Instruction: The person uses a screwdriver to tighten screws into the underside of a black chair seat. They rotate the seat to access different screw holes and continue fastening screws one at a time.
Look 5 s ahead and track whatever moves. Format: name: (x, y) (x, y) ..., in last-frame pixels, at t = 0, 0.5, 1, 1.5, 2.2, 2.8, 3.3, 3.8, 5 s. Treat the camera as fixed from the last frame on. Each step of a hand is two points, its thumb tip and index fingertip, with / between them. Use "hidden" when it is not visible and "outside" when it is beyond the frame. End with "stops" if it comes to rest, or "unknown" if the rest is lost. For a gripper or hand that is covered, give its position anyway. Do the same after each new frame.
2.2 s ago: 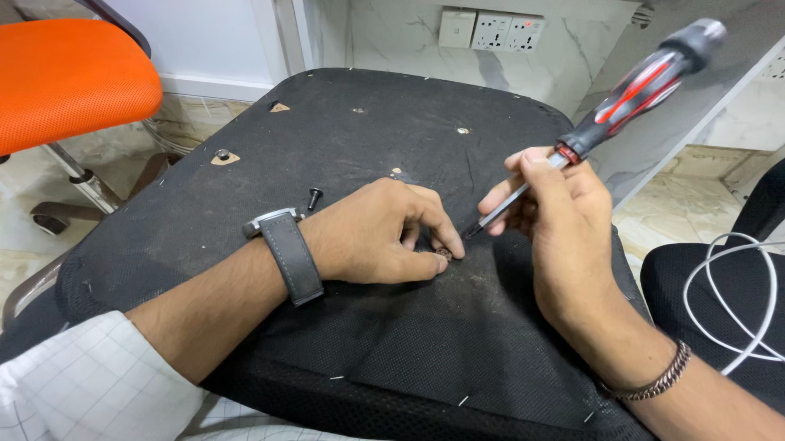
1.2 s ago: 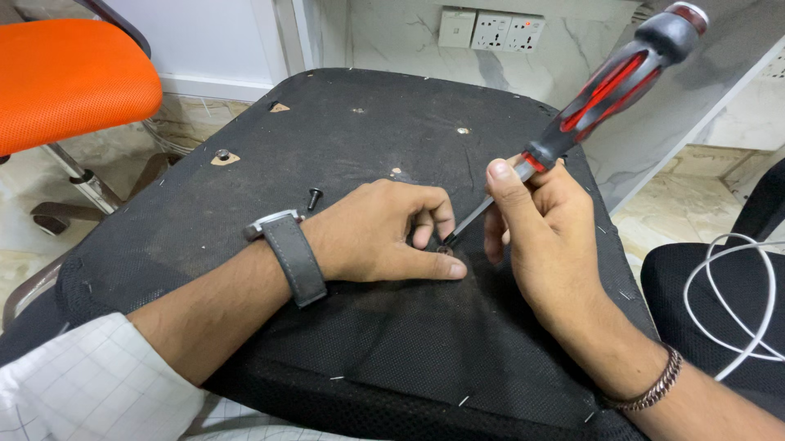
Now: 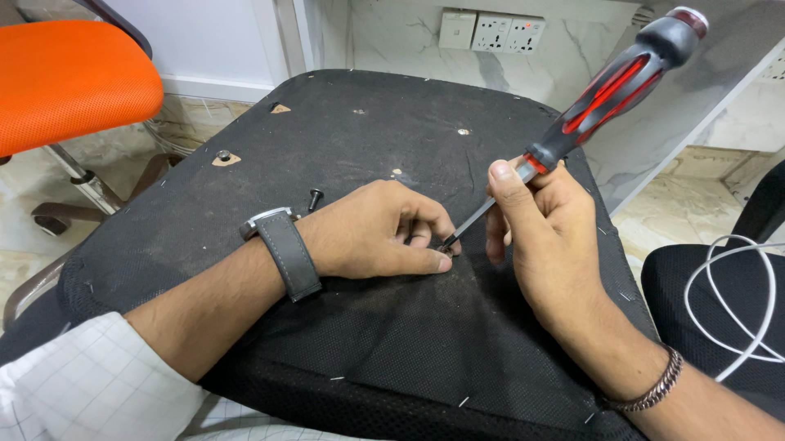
red and black screwdriver: (562, 136) (546, 142) (529, 145) (506, 142) (496, 145) (456, 141) (471, 132) (494, 134) (482, 135)
left hand: (447, 269)/(447, 256) (456, 263)/(450, 252) (449, 262)/(446, 246) (445, 272)/(441, 254) (451, 270)/(431, 249) (445, 273)/(427, 252) (449, 274)/(445, 252) (453, 272)/(432, 255) (452, 275)/(439, 257)
right hand: (501, 166)/(495, 192) (489, 173)/(486, 198) (473, 183)/(478, 194) (450, 204)/(454, 210) (446, 216)/(466, 222) (443, 220)/(455, 215) (450, 203)/(450, 218) (452, 209)/(458, 221) (448, 213)/(464, 215)

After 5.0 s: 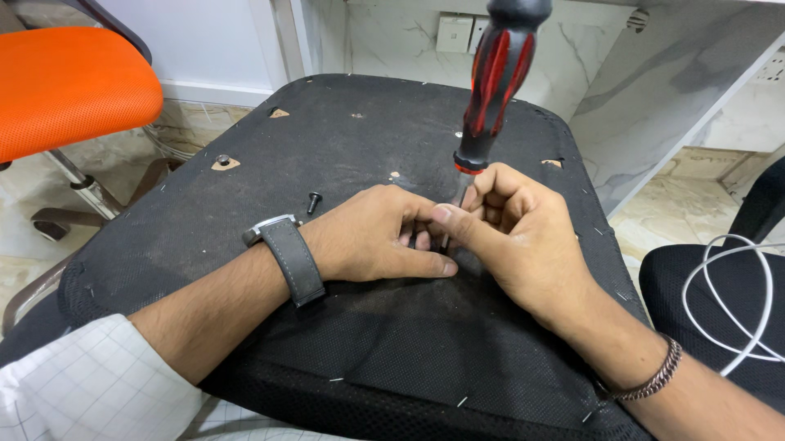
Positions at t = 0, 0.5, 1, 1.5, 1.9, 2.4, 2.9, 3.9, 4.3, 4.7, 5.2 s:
red and black screwdriver: (478, 136) (459, 139) (478, 137) (480, 134) (490, 131) (509, 136) (517, 135) (456, 142) (463, 130) (455, 141) (471, 134)
right hand: (446, 213)/(462, 215) (443, 217)/(450, 215) (449, 211)/(445, 205) (457, 199)/(443, 212) (456, 199)/(443, 206) (445, 211)/(446, 205) (459, 193)/(448, 194) (441, 216)/(450, 211) (454, 203)/(434, 210) (444, 215)/(451, 207) (460, 200)/(433, 205)

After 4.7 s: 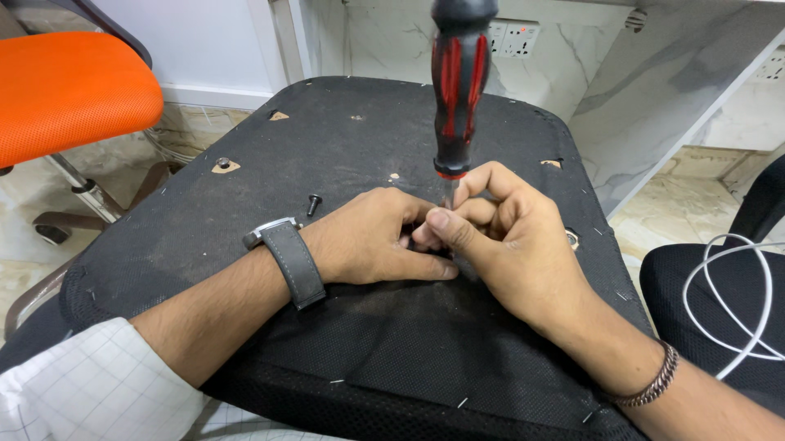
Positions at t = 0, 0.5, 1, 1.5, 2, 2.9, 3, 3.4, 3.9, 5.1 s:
red and black screwdriver: (454, 143) (469, 136) (497, 137) (486, 133) (496, 134) (472, 132) (464, 135) (487, 138) (497, 138) (512, 150)
left hand: (446, 276)/(441, 251) (447, 273)/(429, 258) (447, 272)/(425, 260) (451, 272)/(436, 254) (454, 270)/(464, 240) (448, 276)/(423, 258) (448, 276)/(421, 260) (448, 274)/(427, 257) (449, 274)/(432, 256) (445, 273)/(434, 258)
right hand: (443, 216)/(450, 209) (459, 202)/(432, 206) (450, 206)/(438, 194) (460, 207)/(445, 197) (466, 197)/(453, 191) (453, 200)/(438, 208) (447, 212)/(438, 206) (454, 205)/(439, 207) (454, 201)/(452, 203) (461, 193)/(442, 205)

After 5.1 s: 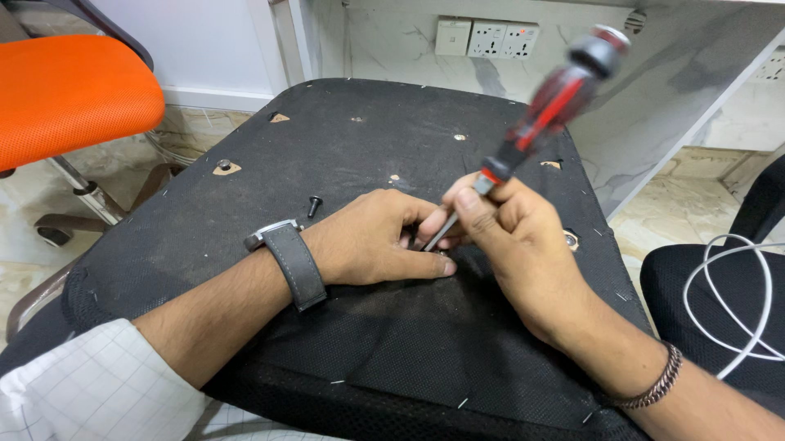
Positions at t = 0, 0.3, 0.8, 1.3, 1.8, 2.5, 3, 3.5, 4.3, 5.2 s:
red and black screwdriver: (513, 151) (578, 134) (450, 189) (462, 189) (493, 169) (472, 182) (476, 165) (462, 186) stops
left hand: (447, 273)/(435, 258) (450, 267)/(429, 258) (465, 262)/(414, 266) (449, 270)/(439, 256) (449, 279)/(448, 256) (460, 263)/(438, 248) (449, 273)/(436, 254) (441, 265)/(474, 249) (463, 271)/(444, 244) (448, 271)/(470, 257)
right hand: (463, 194)/(443, 205) (533, 156)/(509, 178) (493, 184)/(488, 213) (469, 230)/(491, 207) (511, 190)/(528, 189) (492, 204)/(514, 213) (493, 189)/(503, 204) (484, 211)/(503, 222) stops

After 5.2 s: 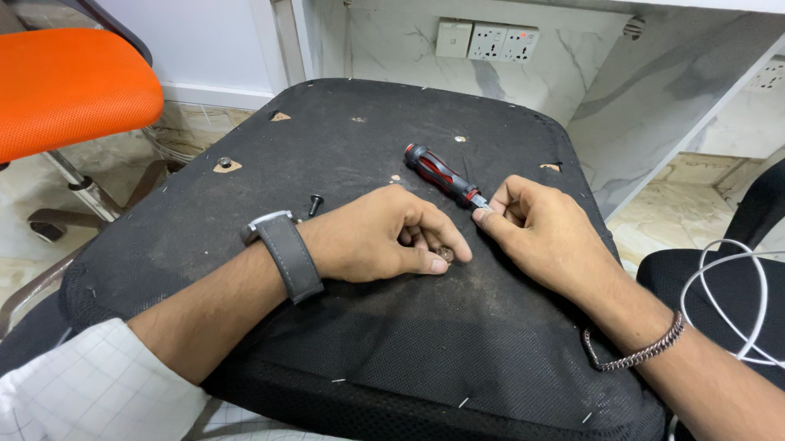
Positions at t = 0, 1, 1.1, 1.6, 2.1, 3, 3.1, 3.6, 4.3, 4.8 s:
brownish metal screw: (445, 255) (443, 248) (443, 246) (443, 247) (448, 248) (447, 248) (447, 248) (446, 248) (449, 245) (417, 195)
left hand: (448, 272)/(469, 258) (453, 271)/(438, 257) (458, 264)/(444, 256) (476, 276)/(404, 263) (451, 265)/(456, 249) (471, 235)/(422, 265) (471, 260)/(425, 247) (466, 262)/(432, 251) (451, 262)/(457, 246) (422, 156)/(392, 192)

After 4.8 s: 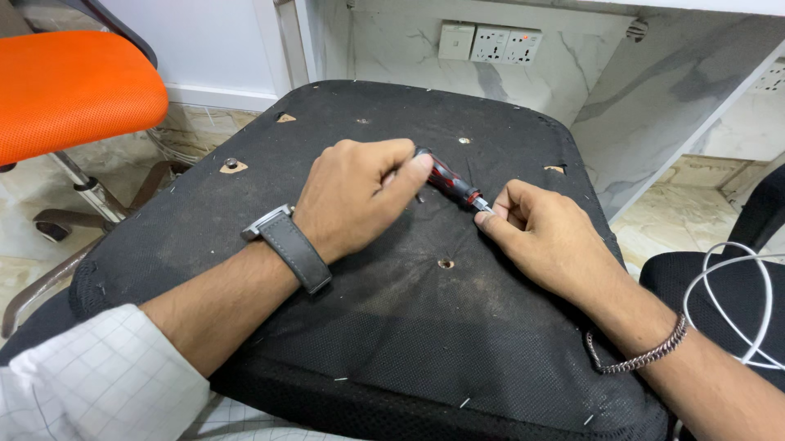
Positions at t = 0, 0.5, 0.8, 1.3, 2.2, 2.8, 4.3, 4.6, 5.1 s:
red and black screwdriver: (462, 190) (518, 148) (537, 141) (523, 153) (522, 146) (573, 128) (570, 146) (566, 146) (577, 127)
black chair seat: (380, 257) (380, 257) (380, 257) (380, 257) (396, 223) (401, 221) (396, 224) (398, 207) (415, 209)
brownish metal screw: (418, 196) (357, 201) (324, 203) (325, 174) stops
left hand: (424, 158)/(393, 194) (387, 200)/(343, 209) (335, 213)/(285, 221) (253, 299)/(256, 231) (224, 143)/(211, 153) (462, 423)/(451, 314) (517, 287)/(509, 267) (511, 285)/(495, 268) (321, 206)/(316, 204)
right hand: (482, 217)/(505, 231) (531, 179)/(531, 216) (550, 180)/(543, 210) (542, 182)/(537, 215) (529, 167)/(519, 196) (535, 163)/(539, 185) (571, 182)/(584, 196) (571, 180)/(584, 187) (590, 142)/(599, 151)

